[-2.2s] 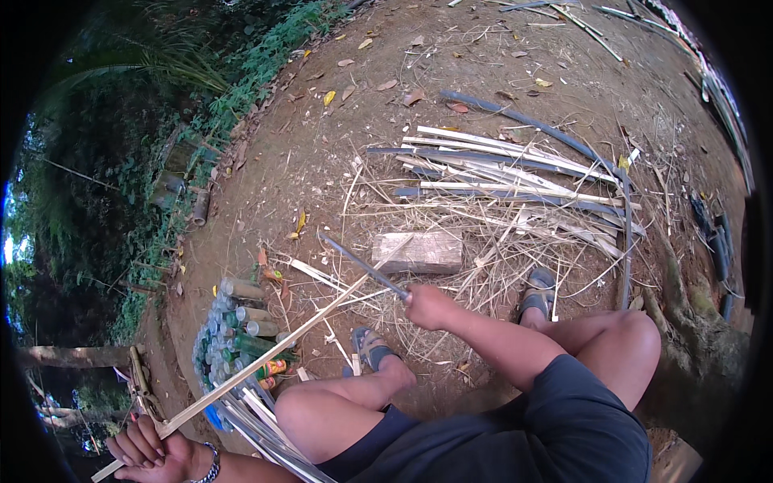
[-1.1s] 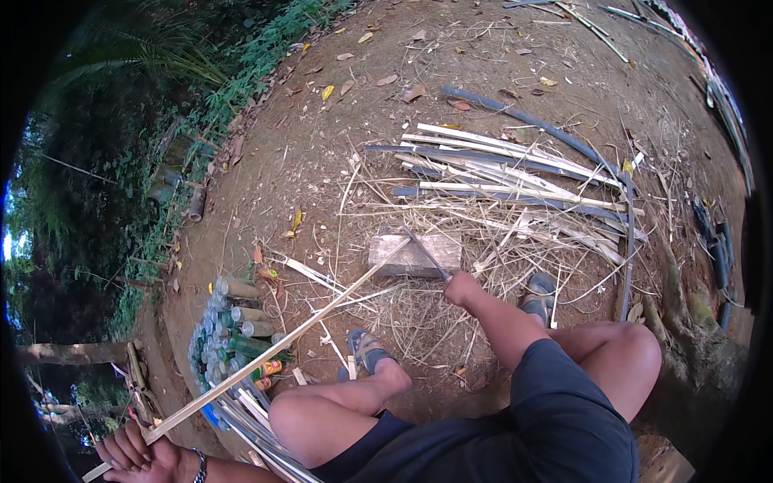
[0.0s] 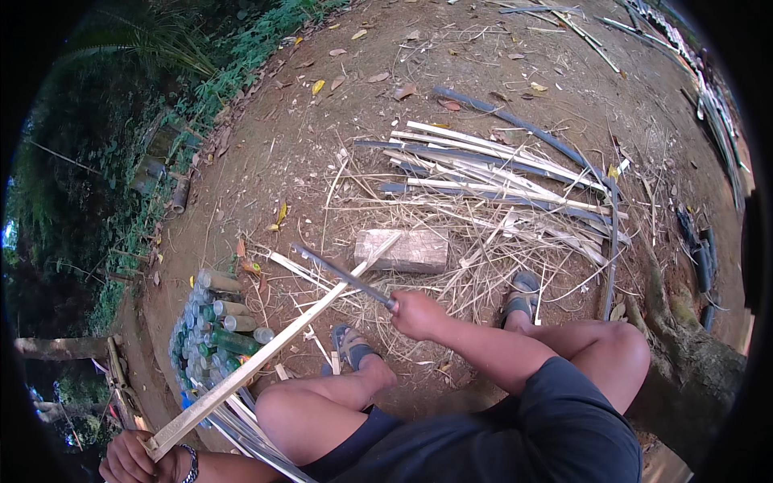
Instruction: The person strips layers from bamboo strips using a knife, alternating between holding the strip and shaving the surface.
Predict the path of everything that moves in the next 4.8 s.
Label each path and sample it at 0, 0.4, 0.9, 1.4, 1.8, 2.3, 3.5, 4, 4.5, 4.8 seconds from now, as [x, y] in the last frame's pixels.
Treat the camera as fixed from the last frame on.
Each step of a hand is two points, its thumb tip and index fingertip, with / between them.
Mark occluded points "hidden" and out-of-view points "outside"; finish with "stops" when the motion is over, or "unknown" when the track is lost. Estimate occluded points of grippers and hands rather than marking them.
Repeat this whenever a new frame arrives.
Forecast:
long bamboo strip: [278, 343] [278, 340] [278, 336] [261, 338] [248, 357] [254, 367] [245, 400] [246, 373] [248, 352] [250, 338]
long knife with orange handle: [356, 281] [365, 277] [387, 261] [422, 258] [415, 275] [356, 285] [289, 335] [365, 280] [413, 270] [379, 259]
right hand: [399, 316]/[400, 309] [412, 300]/[414, 296] [423, 286]/[426, 283] [432, 286]/[438, 290] [417, 306]/[422, 307] [386, 329]/[387, 321] [359, 364]/[358, 350] [394, 331]/[395, 323] [417, 303]/[419, 300] [402, 301]/[403, 294]

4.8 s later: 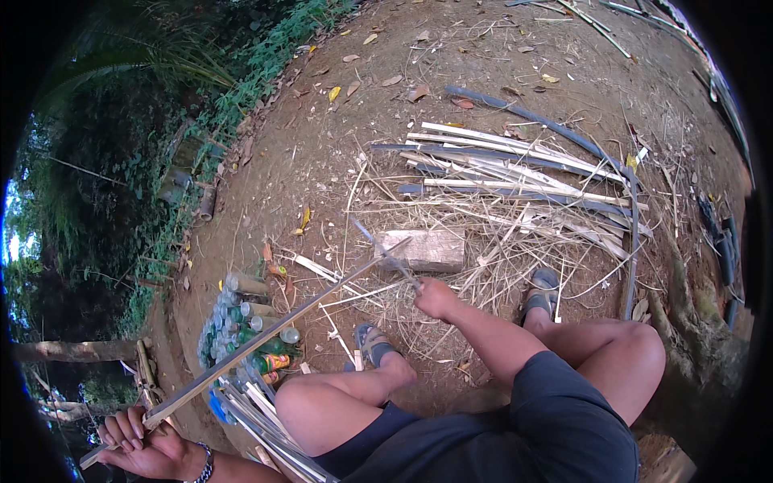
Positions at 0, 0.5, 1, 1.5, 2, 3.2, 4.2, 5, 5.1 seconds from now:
long bamboo strip: [266, 334] [262, 334] [266, 338] [264, 338] [266, 331] [271, 326] [344, 295] [408, 243] [417, 254]
long knife with orange handle: [394, 261] [429, 268] [387, 268] [398, 260] [386, 266] [416, 258] [482, 203] [595, 133] [601, 155]
left hand: [101, 456]/[116, 444] [100, 445]/[116, 436] [114, 456]/[130, 448] [110, 455]/[126, 446] [107, 446]/[127, 441] [116, 442]/[121, 425] [188, 394]/[189, 383] [240, 311]/[243, 309] [240, 313]/[248, 307]
right hand: [417, 300]/[418, 294] [432, 290]/[437, 291] [396, 312]/[399, 307] [413, 294]/[416, 287] [423, 290]/[425, 283] [427, 290]/[431, 285] [457, 217]/[448, 213] [547, 137]/[552, 126] [552, 155]/[558, 148]

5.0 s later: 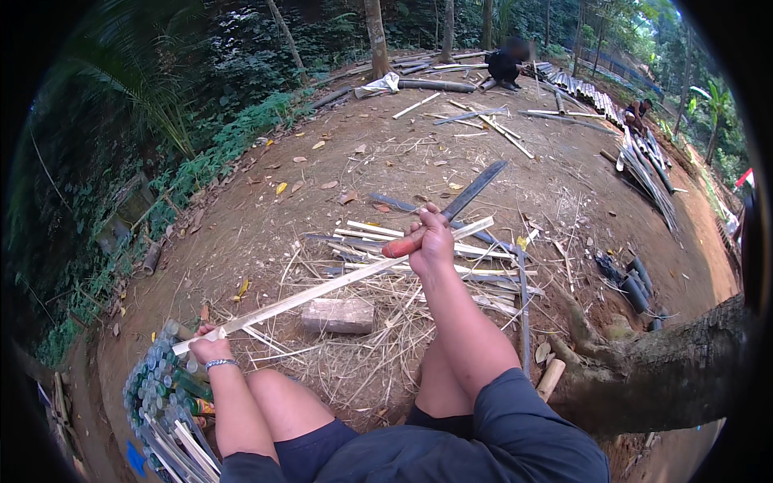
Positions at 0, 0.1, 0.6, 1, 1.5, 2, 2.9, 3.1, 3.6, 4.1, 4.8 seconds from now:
long bamboo strip: [338, 283] [344, 292] [335, 257] [381, 244] [334, 230] [226, 286] [212, 321] [200, 328] [219, 376] [235, 377] [231, 353]
long knife with orange handle: [454, 208] [463, 222] [434, 224] [461, 219] [381, 194] [370, 217] [361, 275] [334, 295] [255, 353] [310, 340] [259, 357]
left hand: [193, 336]/[197, 334] [194, 336]/[203, 332] [199, 330]/[200, 326] [225, 318]/[234, 314] [323, 224]/[315, 199] [128, 214]/[125, 190] [59, 292]/[83, 285] [55, 328]/[80, 316] [96, 451]/[118, 412] [116, 469]/[135, 437] [86, 417]/[109, 397]
right hand: [423, 212]/[430, 208] [430, 225]/[436, 223] [419, 224]/[422, 223] [436, 216]/[438, 217] [335, 246]/[344, 231] [354, 258]/[361, 249] [368, 313]/[380, 302] [356, 338]/[365, 325] [303, 395]/[304, 377] [334, 376]/[336, 370] [320, 376]/[320, 370]

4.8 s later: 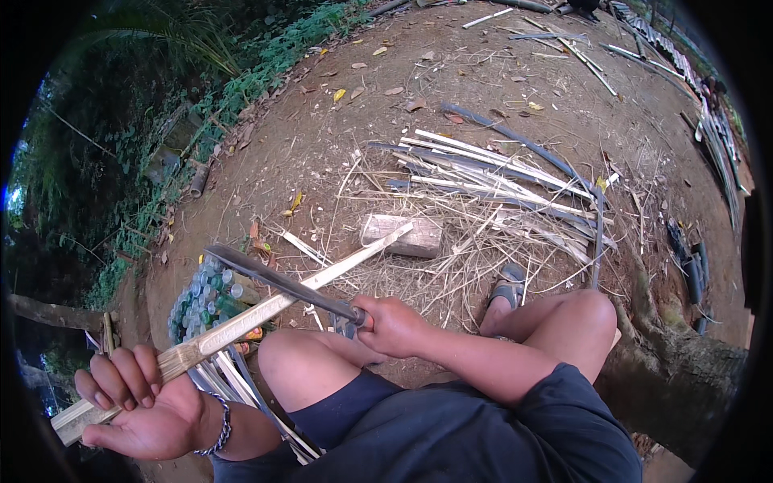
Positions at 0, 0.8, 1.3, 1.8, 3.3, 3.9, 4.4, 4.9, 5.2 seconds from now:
long bamboo strip: [256, 316] [259, 282] [266, 269] [268, 258] [279, 268] [254, 280] [250, 325] [262, 353] [260, 358]
long knife with orange handle: [302, 292] [292, 292] [378, 241] [426, 242] [429, 244] [414, 249] [310, 292] [283, 313] [266, 346]
left hand: [86, 440]/[108, 401] [49, 366]/[84, 347] [41, 340]/[78, 325] [48, 308]/[74, 309] [48, 349]/[76, 345] [60, 372]/[84, 338] [88, 437]/[113, 395] outside/[142, 438] outside/[142, 441]
right hand: [373, 317]/[373, 309] [369, 297]/[371, 291] [403, 276]/[405, 272] [438, 271]/[442, 274] [436, 272]/[439, 271] [415, 275]/[421, 280] [363, 338]/[365, 326] [350, 364]/[349, 346] [359, 366]/[360, 352]

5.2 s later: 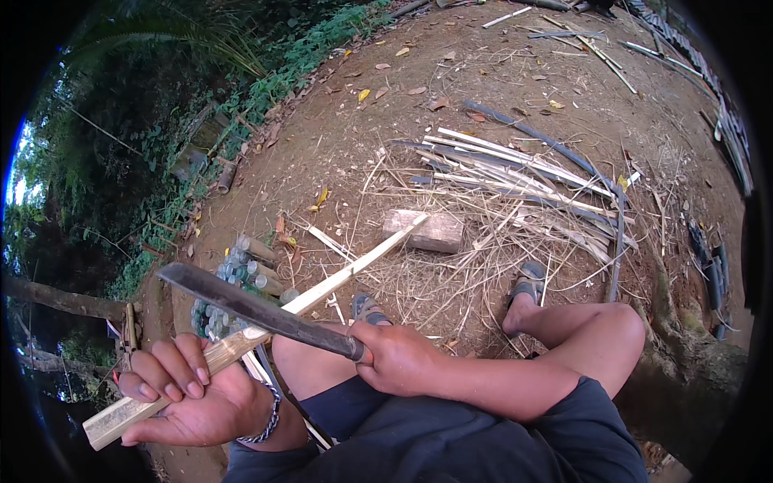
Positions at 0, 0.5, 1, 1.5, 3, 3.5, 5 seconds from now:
long bamboo strip: [273, 320] [269, 307] [280, 276] [278, 243] [281, 230] [280, 250] [269, 246]
long knife with orange handle: [284, 322] [334, 282] [402, 240] [411, 231] [444, 235] [390, 239] [450, 245]
left hand: [122, 440]/[148, 389] [102, 412]/[130, 364] [93, 380]/[126, 339] [72, 306]/[105, 279] [59, 251]/[92, 237] [60, 314]/[96, 286] [81, 292]/[101, 274]
right hand: [373, 346]/[374, 332] [395, 325]/[397, 313] [420, 286]/[421, 281] [425, 268]/[428, 263] [439, 260]/[444, 265] [409, 279]/[413, 275] [443, 268]/[446, 271]

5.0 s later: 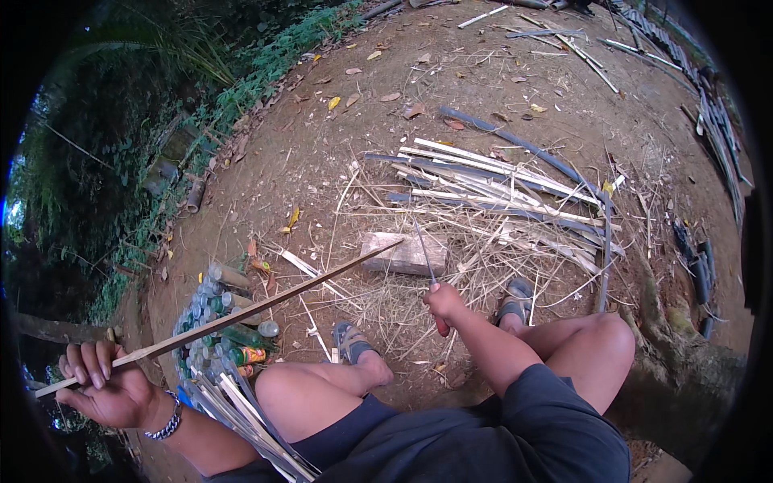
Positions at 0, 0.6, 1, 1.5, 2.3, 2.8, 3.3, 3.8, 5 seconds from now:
long bamboo strip: [237, 316] [215, 377] [231, 378] [243, 338] [257, 305] [258, 322] [253, 341] [250, 360] [261, 322]
long knife with orange handle: [431, 270] [253, 338] [291, 322] [363, 273] [425, 261] [380, 264] [303, 326] [332, 306] [392, 262]
left hand: [60, 399]/[71, 374] [96, 463]/[108, 435] [106, 474]/[121, 449] [85, 443]/[101, 424] [56, 387]/[77, 372] [66, 417]/[92, 409] [83, 442]/[108, 432] [98, 469]/[120, 455] [64, 419]/[88, 408]
right hand: [425, 295]/[429, 298] [331, 377]/[332, 363] [363, 354]/[361, 341] [393, 322]/[396, 316] [428, 285]/[431, 284] [401, 298]/[404, 294] [362, 348]/[358, 338] [372, 351]/[373, 342] [411, 298]/[413, 296]

